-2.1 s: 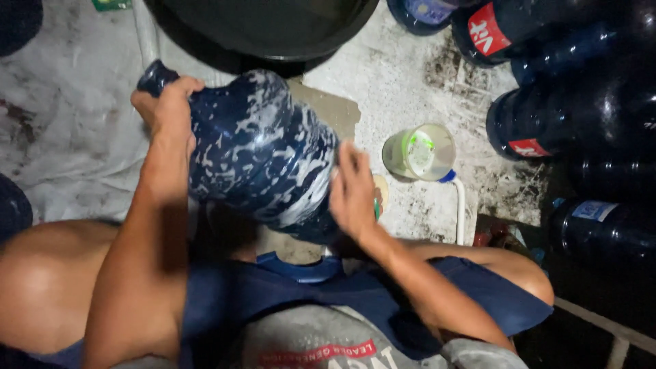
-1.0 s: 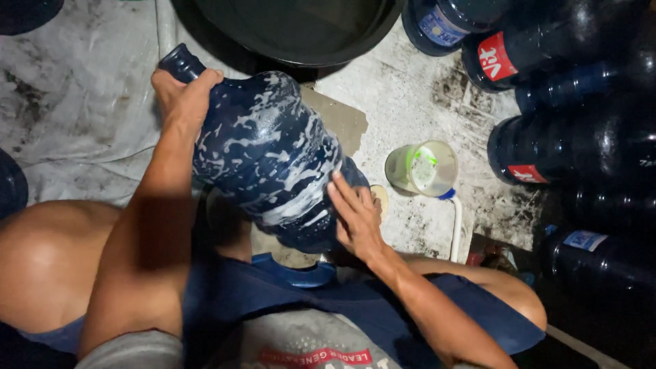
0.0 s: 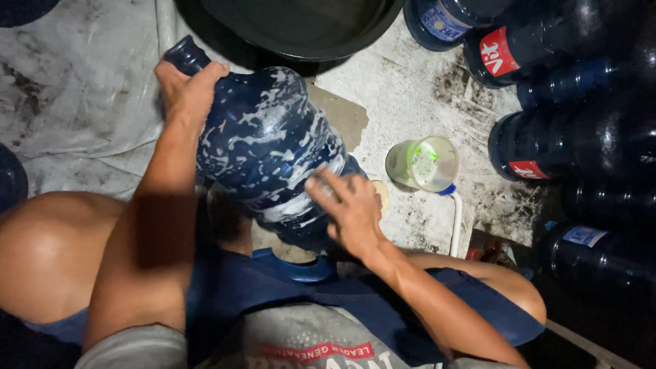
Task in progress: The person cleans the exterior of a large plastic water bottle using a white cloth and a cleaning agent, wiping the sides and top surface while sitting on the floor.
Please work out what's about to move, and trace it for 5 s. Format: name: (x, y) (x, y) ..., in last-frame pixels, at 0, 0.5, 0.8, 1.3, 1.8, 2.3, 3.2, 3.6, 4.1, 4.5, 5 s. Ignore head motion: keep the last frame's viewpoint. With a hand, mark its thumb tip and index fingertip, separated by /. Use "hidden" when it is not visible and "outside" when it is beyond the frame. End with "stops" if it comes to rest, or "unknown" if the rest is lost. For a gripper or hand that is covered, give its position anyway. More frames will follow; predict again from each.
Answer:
small dark scrubbing pad: (326, 190) (321, 202) (318, 208) (322, 197) (327, 185) (302, 180) (296, 148) (292, 159) (308, 127) (302, 123) (286, 164)
left hand: (224, 70)/(186, 72) (222, 73)/(182, 72) (216, 74)/(170, 68) (215, 73)/(171, 73) (244, 70)/(179, 55) (288, 90)/(243, 55) (276, 126)/(242, 67) (279, 125)/(246, 67) (279, 116)/(247, 62) stops
right hand: (324, 207)/(310, 181) (320, 197)/(313, 190) (314, 222)/(332, 194) (326, 186)/(351, 165) (310, 199)/(316, 174) (303, 200)/(295, 178) (302, 166)/(284, 149) (299, 200)/(284, 163) (317, 146)/(295, 120) (310, 155)/(293, 119) (297, 194)/(274, 162)

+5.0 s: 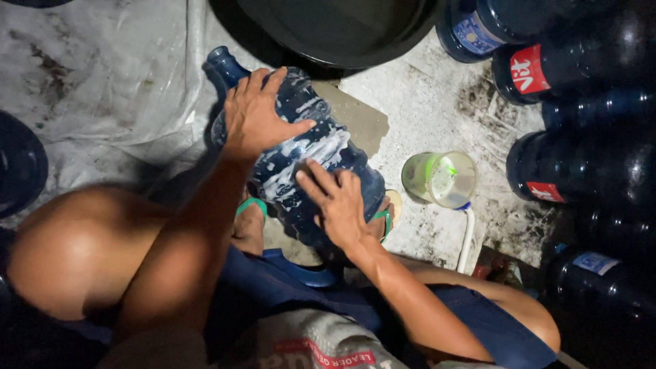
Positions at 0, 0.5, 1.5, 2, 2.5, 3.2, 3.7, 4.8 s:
large soapy blue plastic water bottle: (293, 156) (295, 156) (285, 166) stops
small dark scrubbing pad: (311, 174) (351, 152) (343, 141) (340, 137) (313, 153) (327, 152) (319, 179) (295, 178)
left hand: (310, 122)/(282, 68) (312, 121)/(284, 67) (294, 107)/(257, 85) (297, 103)/(260, 85) (294, 107)/(260, 86) (297, 105)/(260, 85) stops
right hand: (318, 204)/(300, 172) (354, 164)/(336, 144) (319, 162)/(305, 145) (344, 147)/(338, 127) (317, 170)/(298, 153) (332, 172)/(319, 149) (335, 201)/(309, 181) (315, 211)/(286, 176)

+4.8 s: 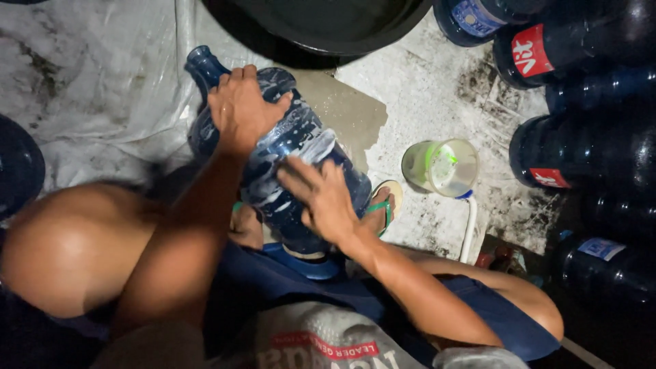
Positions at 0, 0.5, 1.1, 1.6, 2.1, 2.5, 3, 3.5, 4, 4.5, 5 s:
large soapy blue plastic water bottle: (279, 159) (279, 159) (283, 163) (311, 149) (319, 124) (320, 127) (324, 125) (319, 134) (314, 146) (316, 135) (320, 138)
small dark scrubbing pad: (290, 171) (348, 185) (405, 199) (412, 139) hidden hidden hidden hidden hidden hidden hidden
left hand: (289, 94)/(252, 71) (289, 93)/(257, 71) (262, 71)/(241, 82) (287, 112)/(241, 116) (325, 127)/(326, 97) (321, 144)/(325, 108) (326, 143)/(332, 112) (323, 150)/(332, 120) (324, 161)/(328, 131) (327, 127)/(330, 97) (327, 133)/(333, 105)
right hand: (312, 204)/(281, 169) (311, 179)/(306, 147) (401, 199)/(411, 194) (405, 146)/(398, 145) (335, 163)/(360, 143) (340, 87)/(345, 80) (341, 87)/(349, 82) (336, 161)/(356, 137) (335, 160)/(352, 132) (336, 132)/(362, 104) (337, 134)/(357, 107)

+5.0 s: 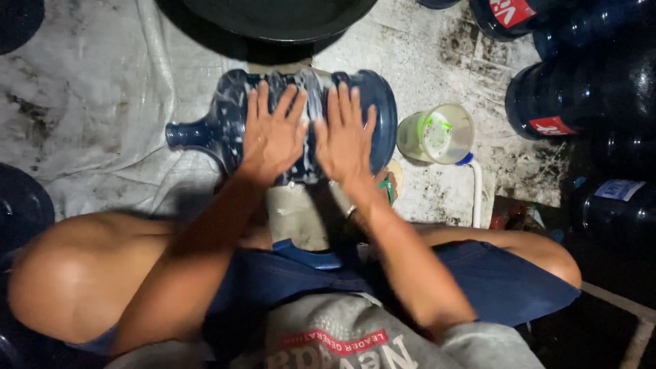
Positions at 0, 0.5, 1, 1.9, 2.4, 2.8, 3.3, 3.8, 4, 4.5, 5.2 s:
large soapy blue plastic water bottle: (299, 127) (302, 155) (320, 154) (320, 151) (322, 150) (324, 149) (332, 149) (335, 145) (330, 145) (328, 146) (326, 153)
small dark scrubbing pad: hidden hidden hidden (373, 117) (370, 129) (366, 133) (387, 134) (373, 131) (375, 122) (386, 122) (401, 121)
left hand: (305, 121)/(306, 92) (295, 122)/(277, 108) (329, 153)/(314, 115) (332, 151)/(320, 119) stops
right hand: (316, 120)/(331, 88) (329, 183)/(344, 151) (341, 184)/(362, 158) (373, 138)/(384, 107) (372, 165)/(365, 125) (368, 179)/(363, 132) (387, 165)/(388, 129) (370, 164)/(369, 126) (366, 154)/(371, 116) (377, 155)/(375, 119) (400, 145)/(404, 113)

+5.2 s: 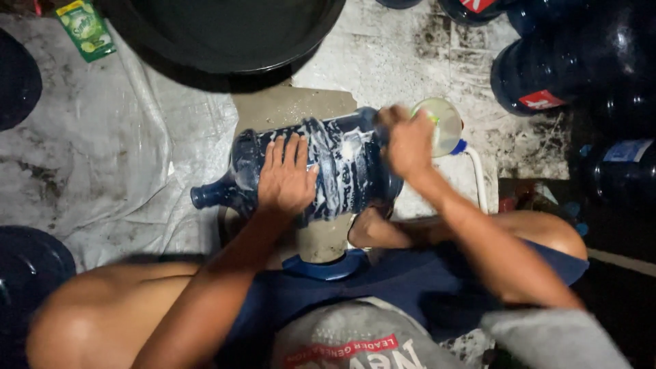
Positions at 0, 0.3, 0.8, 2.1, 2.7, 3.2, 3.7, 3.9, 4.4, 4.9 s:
large soapy blue plastic water bottle: (312, 168) (312, 170) (313, 163) (265, 142) (251, 138) (260, 139) (263, 137) (261, 139) (256, 136) (265, 132)
small dark scrubbing pad: (382, 125) (408, 90) (402, 116) hidden hidden hidden hidden hidden hidden (380, 114)
left hand: (317, 165)/(304, 138) (256, 132)/(240, 123) (224, 157)/(224, 172) (153, 100)/(136, 110) (151, 112)/(125, 119) (164, 117)/(142, 121) (166, 117)/(146, 124) (155, 124)/(134, 134) (152, 121)/(127, 129) (170, 104)/(146, 91)
right hand: (386, 148)/(384, 117) (411, 95)/(418, 79) (403, 119)/(398, 124) (412, 134)/(416, 130) (356, 138)/(365, 120) (342, 112)/(337, 96) (342, 172)/(360, 151) (356, 169)/(375, 157) (339, 170)/(353, 148) (378, 137)/(386, 105)

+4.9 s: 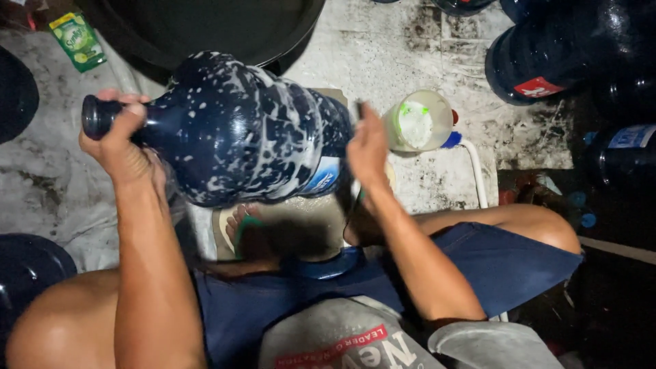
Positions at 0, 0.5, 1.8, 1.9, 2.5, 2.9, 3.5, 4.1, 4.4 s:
large soapy blue plastic water bottle: (241, 133) (239, 140) (230, 154) (227, 155) (224, 161) (219, 164) (220, 170) (222, 172) (225, 172)
small dark scrubbing pad: (360, 110) hidden hidden (321, 140) (311, 141) (307, 155) (309, 153) (316, 150) (321, 152)
left hand: (142, 109)/(117, 99) (131, 128)/(112, 135) (117, 121)/(88, 148) (118, 116)/(88, 147) (120, 116)/(82, 130) (119, 119)/(92, 120) (129, 117)/(105, 118) (138, 117)/(117, 114) (142, 119)/(113, 109)
right hand: (359, 133)/(366, 101) (328, 153)/(337, 124) (326, 176)/(309, 157) (329, 162)/(320, 135) (326, 167)/(312, 137) (317, 175)/(311, 144) (316, 169)/(312, 141) (319, 162)/(313, 141) (322, 161)/(320, 142)

